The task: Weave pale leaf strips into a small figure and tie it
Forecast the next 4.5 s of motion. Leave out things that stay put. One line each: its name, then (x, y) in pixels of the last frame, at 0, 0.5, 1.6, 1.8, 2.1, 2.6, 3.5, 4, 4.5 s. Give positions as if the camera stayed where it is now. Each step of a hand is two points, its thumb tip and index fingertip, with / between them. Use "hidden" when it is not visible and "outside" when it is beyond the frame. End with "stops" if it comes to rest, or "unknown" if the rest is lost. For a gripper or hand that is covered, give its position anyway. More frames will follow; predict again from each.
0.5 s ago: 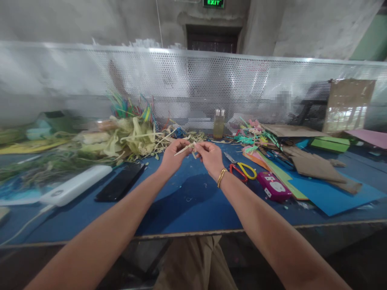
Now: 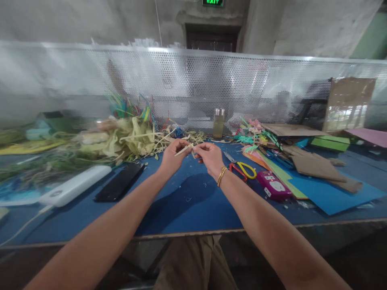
pale woven leaf strip figure: (191, 147) (192, 149) (196, 156) (197, 161) (197, 158) (196, 161) (190, 151) (189, 150) (196, 161)
left hand: (192, 150)/(190, 147) (193, 151)/(191, 148) (197, 157)/(196, 156) (199, 162)/(197, 161) (198, 157)/(198, 159) (199, 160)/(198, 164) (194, 153)/(189, 152) (192, 147)/(189, 149) (198, 158)/(197, 161)
right hand: (194, 148)/(195, 150) (195, 151)/(197, 151) (195, 150)/(201, 155) (199, 147)/(203, 153) (201, 145)/(204, 152) (201, 145)/(202, 151) (195, 151)/(197, 156) (197, 148)/(198, 153) (192, 152)/(193, 155)

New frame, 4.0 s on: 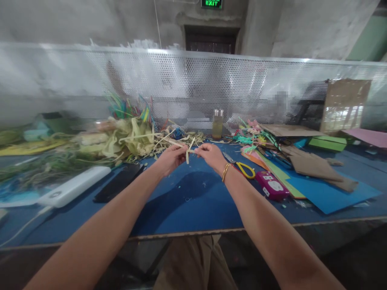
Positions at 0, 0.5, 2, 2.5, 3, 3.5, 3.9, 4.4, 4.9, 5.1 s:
pale woven leaf strip figure: (188, 151) (195, 161) (190, 149) (194, 152) (191, 152) (190, 154) (191, 155) (193, 148) stops
left hand: (191, 148)/(188, 150) (197, 158)/(197, 162) (190, 151)/(189, 146) (193, 151)/(193, 151) (195, 152)/(197, 150) (197, 153)/(191, 156) (197, 156)/(192, 156) (193, 155)/(194, 148) (196, 154)/(195, 153) (196, 152)/(194, 154)
right hand: (196, 149)/(197, 153) (191, 153)/(192, 155) (192, 152)/(195, 154) (198, 148)/(200, 146) (196, 146)/(199, 147) (197, 147)/(199, 149) (200, 145)/(202, 147) (204, 144)/(206, 145) (196, 146)/(197, 148) (195, 147)/(197, 150)

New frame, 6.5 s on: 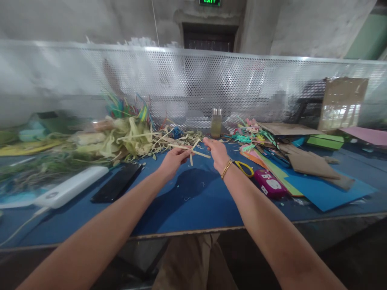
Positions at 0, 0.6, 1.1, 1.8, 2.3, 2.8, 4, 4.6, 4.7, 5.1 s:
pale woven leaf strip figure: (192, 150) (192, 158) (192, 160) (191, 150) (189, 147) (192, 149) (192, 152) (191, 153) (192, 152) (193, 149)
left hand: (193, 151)/(193, 149) (196, 157)/(193, 159) (195, 159)/(192, 161) (192, 151)/(191, 147) (189, 147)/(190, 150) (192, 149)/(193, 151) (194, 152)/(192, 155) (193, 155)/(191, 157) (193, 153)/(193, 155) (196, 154)/(194, 150)
right hand: (202, 140)/(202, 145) (193, 150)/(195, 152) (194, 148)/(196, 152) (197, 144)/(201, 145) (193, 149)/(198, 148) (196, 149)/(199, 148) (192, 150)/(194, 151) (192, 149)/(195, 151) (195, 147)/(197, 149) (195, 144)/(198, 146)

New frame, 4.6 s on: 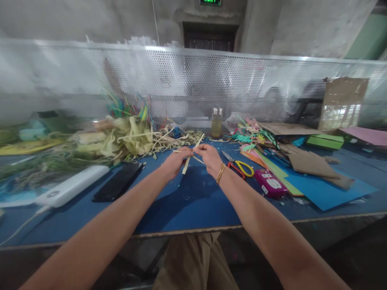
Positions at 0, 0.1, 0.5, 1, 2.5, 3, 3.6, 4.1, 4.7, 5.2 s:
pale woven leaf strip figure: (192, 152) (193, 151) (194, 149) (195, 150) (196, 149) (193, 146) (196, 146) (194, 147) (202, 142) (194, 148)
left hand: (194, 154)/(192, 156) (194, 152)/(194, 155) (196, 153)/(195, 150) (198, 154)/(200, 153) (201, 157)/(201, 156) (195, 153)/(192, 160) (196, 152)/(198, 155) (195, 154)/(194, 160) (200, 157)/(199, 159) (191, 150)/(192, 150)
right hand: (193, 149)/(196, 151) (196, 146)/(198, 148) (196, 143)/(199, 146) (195, 144)/(194, 148) (199, 141)/(199, 147) (191, 148)/(192, 152) (195, 145)/(193, 149) (191, 151)/(193, 154) (199, 144)/(201, 146) (191, 153)/(195, 153)

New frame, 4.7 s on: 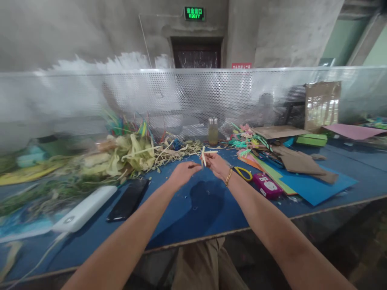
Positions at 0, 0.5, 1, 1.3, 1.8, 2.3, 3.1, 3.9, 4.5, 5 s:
pale woven leaf strip figure: (203, 155) (196, 161) (193, 166) (194, 168) (196, 171) (189, 163) (190, 168) (186, 165) (188, 161) (192, 164)
left hand: (203, 168)/(202, 170) (194, 163)/(195, 162) (195, 167)/(193, 166) (196, 166)/(195, 168) (200, 171)/(198, 171) (192, 167)/(191, 162) (192, 165)/(192, 164) (182, 158)/(184, 165) (190, 164)/(188, 162) (194, 167)/(191, 169)
right hand: (201, 157)/(202, 158) (194, 166)/(198, 165) (200, 161)/(197, 159) (194, 164)/(195, 165) (195, 164)/(198, 165) (195, 163)/(191, 163) (189, 171)/(194, 173) (189, 172)/(193, 175) (197, 159)/(196, 162) (195, 160)/(197, 163)

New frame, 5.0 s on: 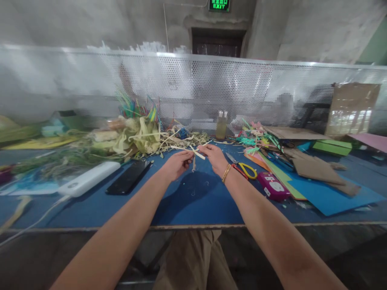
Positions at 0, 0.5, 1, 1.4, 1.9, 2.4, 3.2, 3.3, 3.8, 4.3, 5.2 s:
left hand: (196, 154)/(193, 156) (197, 152)/(196, 155) (198, 155)/(196, 157) (196, 151)/(196, 152) (192, 149)/(193, 151) (191, 148)/(188, 149) (195, 153)/(189, 150) (193, 151)/(188, 150) (191, 150)/(187, 152) (194, 156)/(193, 151) (195, 152)/(191, 152)
right hand: (198, 147)/(200, 151) (197, 148)/(199, 153) (198, 148)/(201, 151) (200, 147)/(203, 151) (208, 146)/(207, 137) (190, 156)/(194, 151) (196, 151)/(196, 153) (195, 151)/(195, 153) (195, 153)/(192, 154) (195, 152)/(195, 152) (194, 152)/(195, 154)

